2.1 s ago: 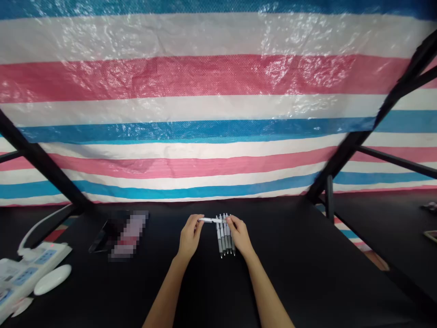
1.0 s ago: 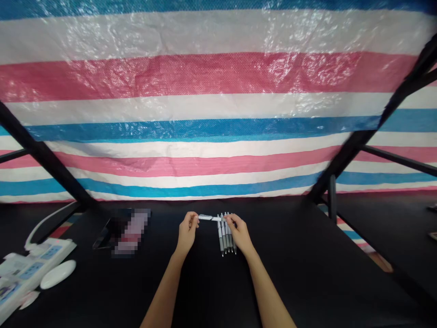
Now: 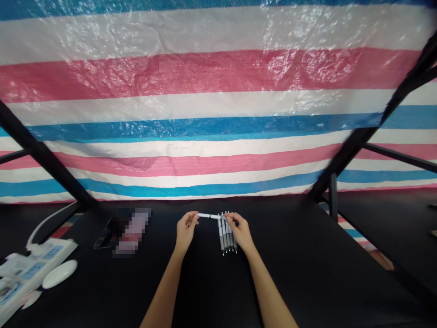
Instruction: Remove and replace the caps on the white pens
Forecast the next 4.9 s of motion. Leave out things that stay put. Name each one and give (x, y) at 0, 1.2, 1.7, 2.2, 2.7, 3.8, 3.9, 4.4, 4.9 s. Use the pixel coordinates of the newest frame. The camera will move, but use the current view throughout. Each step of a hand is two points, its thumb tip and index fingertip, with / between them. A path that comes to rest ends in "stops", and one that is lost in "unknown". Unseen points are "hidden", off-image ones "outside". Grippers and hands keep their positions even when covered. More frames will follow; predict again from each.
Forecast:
white pen with grey grip: (214, 217) (204, 218) (206, 219) (212, 218) stops
left hand: (198, 215)/(198, 213) (182, 211)/(184, 222) (185, 212)/(187, 221) (193, 213)/(195, 222) stops
right hand: (228, 217)/(223, 216) (232, 218)/(230, 216) (230, 219)/(227, 217) (226, 220)/(223, 217) (225, 220)/(223, 217) (224, 220)/(225, 211) (223, 221)/(224, 215) (224, 221)/(225, 214) (226, 216)/(226, 228)

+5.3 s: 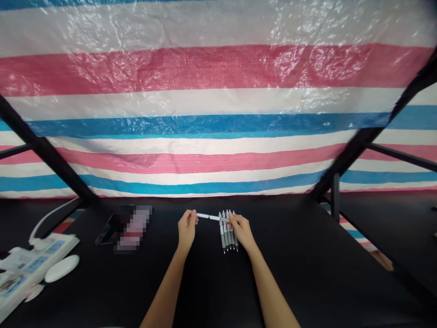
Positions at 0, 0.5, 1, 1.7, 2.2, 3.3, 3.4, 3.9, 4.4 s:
white pen with grey grip: (214, 218) (215, 218) (213, 220) (200, 231) (201, 237) (196, 233) stops
left hand: (196, 210)/(196, 220) (196, 210)/(197, 219) (196, 209)/(196, 212) (201, 209)/(192, 201) (204, 210)/(205, 207) (194, 208)/(200, 205) (194, 208)/(200, 203) (195, 209)/(198, 208) (194, 209)/(200, 203)
right hand: (229, 213)/(230, 230) (230, 212)/(231, 232) (224, 217)/(228, 238) (211, 229)/(217, 246) (237, 209)/(232, 222) (249, 206)/(240, 216) stops

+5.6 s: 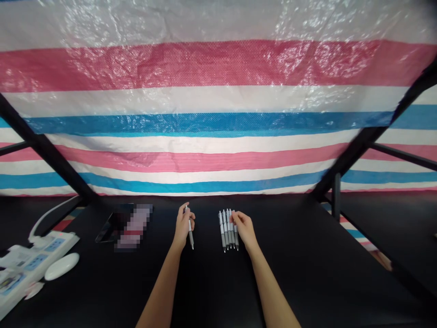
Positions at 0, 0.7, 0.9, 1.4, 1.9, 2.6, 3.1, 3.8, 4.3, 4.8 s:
white pen with grey grip: (222, 231) (221, 230) (220, 230) (220, 231) (222, 227) (219, 212) (217, 214) (218, 211) (217, 214) (212, 214)
left hand: (190, 206)/(190, 202) (193, 214)/(192, 209) (192, 215)/(193, 208) (194, 215)/(194, 207) (210, 220)/(215, 211) (202, 213)/(202, 211) (198, 210)/(199, 220) (199, 211)/(199, 210) (197, 210)/(200, 219) (191, 208)/(194, 219)
right hand: (232, 211)/(231, 222) (218, 227)/(217, 226) (218, 228)/(216, 226) (219, 227)/(215, 224) (221, 220)/(217, 216) (234, 210)/(230, 210) (232, 211)/(228, 210) (235, 210)/(231, 209) (233, 211)/(229, 210) (232, 218)/(230, 215)

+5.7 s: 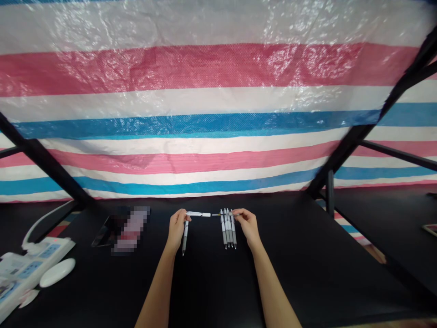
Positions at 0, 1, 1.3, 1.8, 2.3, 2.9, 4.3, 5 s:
left hand: (185, 209)/(188, 219) (194, 210)/(194, 220) (194, 211)/(195, 220) (197, 215)/(197, 214) (197, 215)/(194, 214) (195, 213)/(191, 212) stops
right hand: (236, 216)/(233, 215) (227, 219)/(225, 216) (226, 217)/(225, 216) (228, 212)/(225, 214) (230, 209)/(227, 226) (225, 212)/(226, 226) (224, 216)/(224, 212) (224, 214)/(225, 221)

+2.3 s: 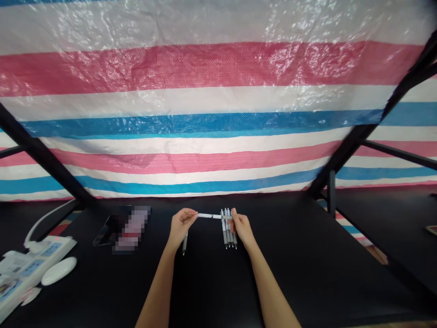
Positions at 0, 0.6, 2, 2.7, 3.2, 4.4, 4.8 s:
white pen with grey grip: (215, 216) (214, 216) (213, 213) (212, 215) (210, 215) (204, 233) (202, 231)
left hand: (198, 215)/(195, 214) (196, 213)/(192, 212) (195, 213)/(190, 213) (195, 213)/(190, 212) (196, 210)/(193, 204) (203, 213)/(203, 204) (201, 212)/(199, 201)
right hand: (231, 209)/(228, 226) (226, 212)/(226, 226) (224, 216)/(225, 212) (225, 213)/(226, 221) (221, 216)/(220, 228) (239, 206)/(234, 214) (241, 206)/(235, 214)

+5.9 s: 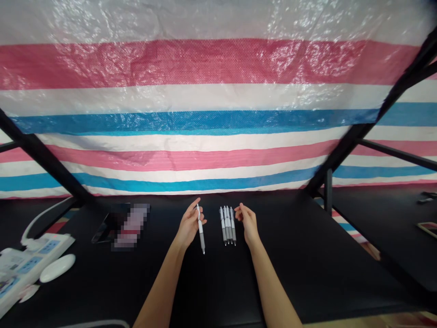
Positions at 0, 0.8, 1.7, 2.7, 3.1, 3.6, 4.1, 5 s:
white pen with grey grip: (201, 229) (199, 231) (197, 229) (190, 231) stops
white pen with grey grip: (223, 226) (223, 226) (223, 226) (223, 226) (223, 226) (222, 226) (218, 222) (214, 212)
left hand: (200, 210)/(199, 198) (199, 210)/(199, 203) (196, 209)/(196, 201) (193, 213)/(193, 206) (191, 214)/(193, 208) (192, 214)/(193, 209) (206, 214)/(204, 202) (196, 208)/(197, 211)
right hand: (241, 203)/(235, 211) (248, 202)/(244, 208) (251, 204)/(250, 210) (231, 209)/(232, 218) (224, 219)/(228, 225) (219, 223)/(223, 225) (216, 221)/(218, 225) (228, 209)/(225, 214)

